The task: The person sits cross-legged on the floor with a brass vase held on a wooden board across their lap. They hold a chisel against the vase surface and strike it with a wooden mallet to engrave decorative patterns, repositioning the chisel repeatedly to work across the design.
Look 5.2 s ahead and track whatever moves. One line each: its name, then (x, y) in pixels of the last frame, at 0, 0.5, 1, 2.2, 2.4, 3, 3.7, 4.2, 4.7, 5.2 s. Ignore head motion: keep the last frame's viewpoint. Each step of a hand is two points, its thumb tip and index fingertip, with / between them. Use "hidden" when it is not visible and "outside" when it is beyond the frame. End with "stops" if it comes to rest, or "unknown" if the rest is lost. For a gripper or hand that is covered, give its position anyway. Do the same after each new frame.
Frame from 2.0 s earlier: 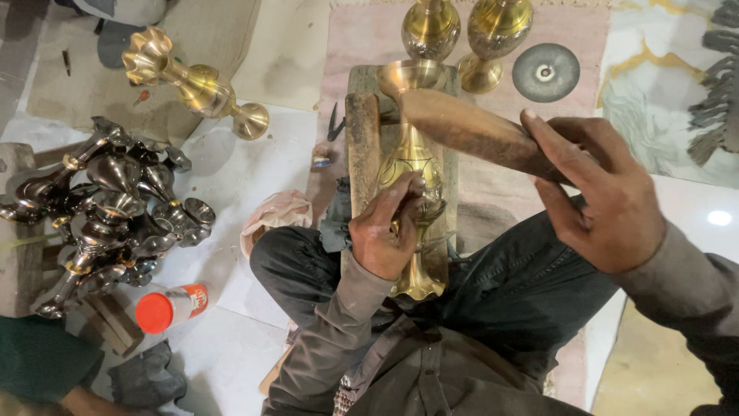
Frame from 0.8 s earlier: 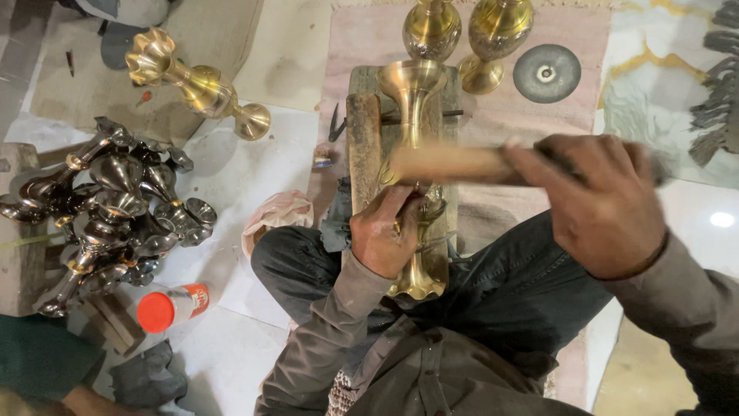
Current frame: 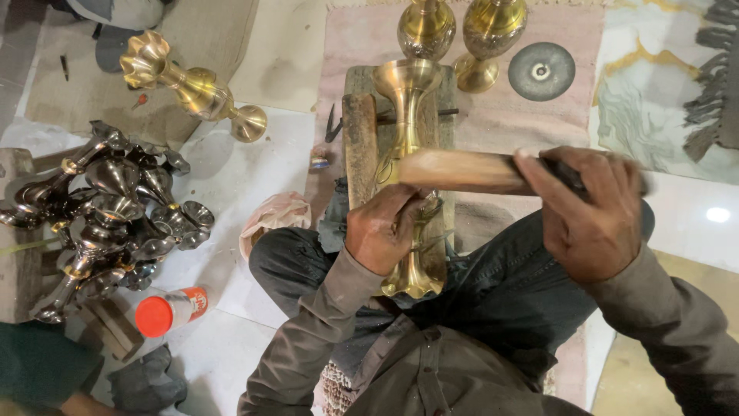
wooden mallet stick: (520, 174) (520, 172) (528, 186) (554, 215) (523, 213) (515, 215) (521, 213) (498, 205) (485, 258) (439, 296)
metal chisel with red band: (424, 195) (429, 187) (435, 195) (437, 206) (435, 205) (409, 194) (376, 180) (333, 178) (361, 200) (400, 242)
left hand: (411, 204)/(421, 180) (419, 201)/(427, 176) (418, 205)/(428, 182) (410, 219)/(444, 196) (420, 215)/(439, 192) (412, 222)/(437, 207) (393, 180)/(391, 160) (341, 181)/(321, 152) (371, 208)/(357, 187) (405, 241)/(386, 215)
right hand: (551, 187)/(521, 156) (552, 195)/(538, 151) (545, 212)/(548, 161) (548, 225)/(560, 196) (549, 226)/(542, 191) (541, 227)/(525, 209) (530, 240)/(537, 200) (500, 235)/(505, 191) (458, 275)/(461, 245) (446, 296)/(450, 280)

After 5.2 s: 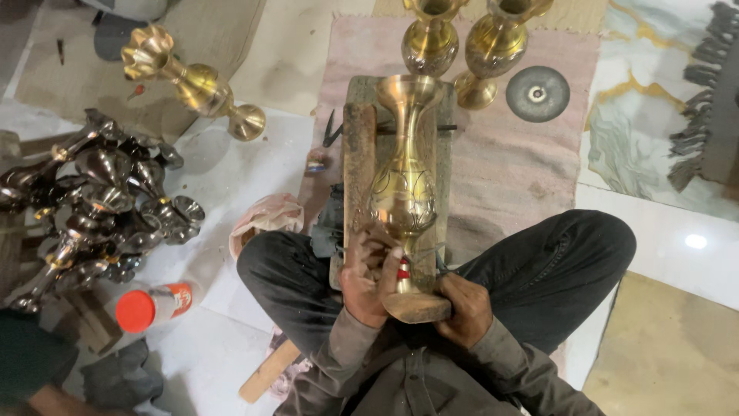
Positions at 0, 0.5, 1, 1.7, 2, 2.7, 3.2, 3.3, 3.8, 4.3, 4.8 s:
wooden mallet stick: (427, 307) (407, 329) (523, 209) (495, 201) (481, 221) (485, 219) (514, 194) (520, 186) (524, 172) (513, 171) (515, 164)
metal chisel with red band: (393, 252) (367, 251) (374, 164) (435, 149) (445, 159) (446, 162) (446, 161) (446, 161) (445, 158) stops
left hand: (398, 251)/(380, 224) (374, 253)/(365, 238) (379, 175)/(378, 136) (431, 163)/(453, 125) (437, 170)/(461, 147) (435, 172)/(466, 154) (436, 171)/(467, 149) (436, 172)/(468, 148) (435, 170)/(462, 146) (434, 169)/(460, 142) (434, 169)/(458, 137)
right hand: (434, 308)/(439, 293) (428, 330)/(418, 300) (501, 234)/(510, 213) (500, 242)/(508, 198) (491, 253)/(492, 209) (499, 247)/(496, 207) (516, 235)/(527, 195) (518, 231)/(531, 189) (521, 219)/(533, 177) (518, 207)/(527, 165) (519, 199)/(532, 161)

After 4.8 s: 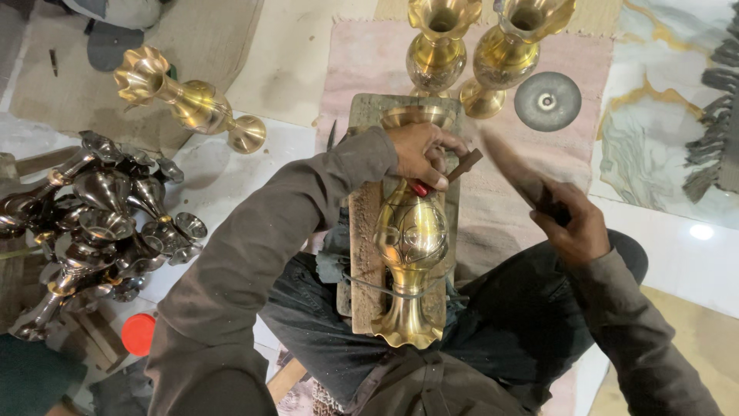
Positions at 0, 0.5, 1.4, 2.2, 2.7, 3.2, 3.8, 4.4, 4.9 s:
wooden mallet stick: (525, 179) (533, 164) (532, 155) (536, 158) (531, 153) (540, 135) (530, 136) (522, 131) (511, 131)
metal chisel with red band: (450, 172) (449, 172) (445, 171) (442, 170) (440, 169) (436, 169) (431, 167) stops
left hand: (442, 189)/(466, 154) (442, 187)/(464, 150) (439, 187)/(457, 146) (435, 187)/(450, 142) (433, 187)/(449, 148) (430, 186)/(443, 142) (427, 185)/(438, 141) (426, 186)/(430, 139) (425, 183)/(429, 139)
right hand: (530, 216)/(543, 177) (527, 206)/(535, 162) (526, 196)/(533, 150) (538, 187)/(538, 146) (536, 180)/(543, 140) (538, 177)/(542, 132) (540, 164)/(548, 123) (542, 157)/(531, 113) (541, 152)/(528, 112)

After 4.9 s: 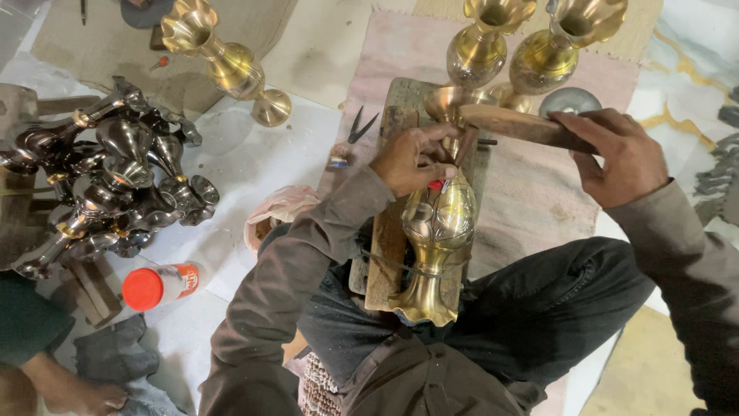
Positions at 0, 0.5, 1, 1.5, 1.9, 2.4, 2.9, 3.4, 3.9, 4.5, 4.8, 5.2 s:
wooden mallet stick: (545, 131) (555, 122) (561, 111) (558, 100) (551, 113) (550, 99) (558, 92) (531, 125) (534, 122) (543, 103) (527, 123) (537, 94)
metal chisel with red band: (456, 157) (455, 157) (451, 158) (451, 159) (451, 158) (450, 159) (446, 163) (446, 165) (445, 165) (442, 169) stops
left hand: (452, 172)/(462, 130) (451, 173)/(458, 130) (450, 176)/(456, 133) (450, 176)/(453, 132) (451, 177)/(452, 133) (448, 178)/(449, 136) (448, 182)/(448, 142) (447, 183)/(445, 143) (447, 181)/(443, 140) (445, 185)/(434, 145) stops
right hand: (571, 155)/(565, 114) (567, 150)/(570, 102) (567, 149)/(565, 99) (570, 148)/(565, 101) (570, 146)/(567, 96) (569, 147)/(565, 98) (567, 142)/(565, 89) (568, 146)/(549, 99) (578, 140)/(548, 102) (573, 141)/(549, 100) (575, 139)/(547, 98) (572, 136)/(543, 95)

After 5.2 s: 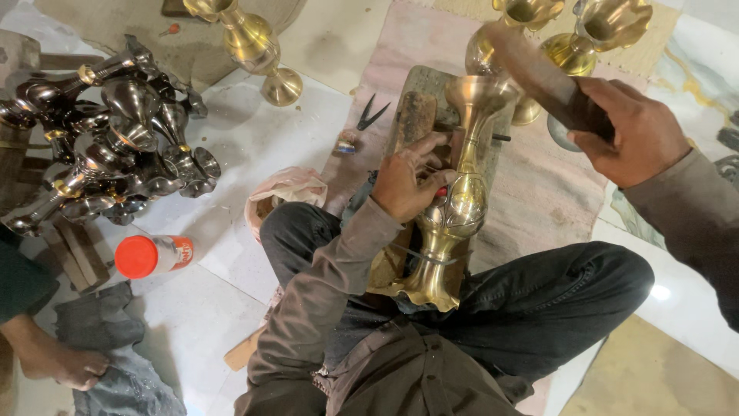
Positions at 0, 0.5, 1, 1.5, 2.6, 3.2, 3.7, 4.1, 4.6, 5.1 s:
wooden mallet stick: (558, 92) (540, 122) (533, 119) (537, 117) (546, 114) (553, 98) (563, 88) (553, 104) (556, 98) (538, 107)
metal chisel with red band: (451, 161) (450, 162) (450, 164) (450, 164) (448, 168) (448, 168) (445, 168) (444, 171) (440, 174) (439, 179)
left hand: (455, 176)/(444, 136) (453, 179)/(443, 140) (452, 181)/(444, 142) (453, 180)/(443, 139) (451, 184)/(439, 145) (450, 184)/(442, 144) (450, 183)/(439, 145) (445, 184)/(432, 149) (441, 187)/(431, 152) (438, 193)/(432, 159)
right hand: (587, 137)/(563, 94) (587, 137)/(562, 90) (584, 136)/(555, 95) (584, 130)/(553, 92) (589, 135)/(552, 86) (578, 128)/(559, 75) (582, 124)/(563, 71) (588, 120)/(538, 83) (576, 110)/(533, 79) (571, 114)/(526, 79)

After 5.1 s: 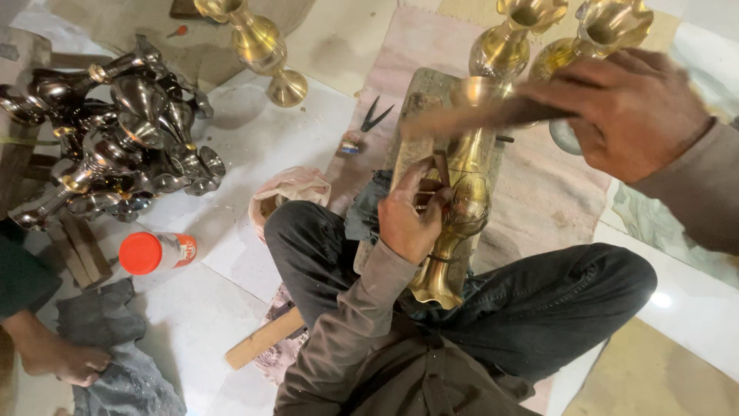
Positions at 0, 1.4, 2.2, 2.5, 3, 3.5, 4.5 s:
wooden mallet stick: (543, 106) (532, 110) (538, 119) (548, 133) (567, 153) (515, 215) (512, 235)
metal chisel with red band: (443, 178) (430, 202) (428, 212) (429, 215) (414, 221) (491, 141) (489, 169)
left hand: (442, 192)/(436, 158) (444, 202)/(432, 172) (441, 213)/(433, 185) (439, 212)/(434, 186) (428, 211)/(421, 190) (492, 154)/(499, 110) (482, 178)/(506, 163)
right hand: (575, 114)/(531, 79) (568, 134)/(532, 88) (580, 138)/(544, 98) (584, 151)/(538, 123) (599, 172)/(576, 130) (515, 254)/(525, 221) (517, 261)/(524, 224)

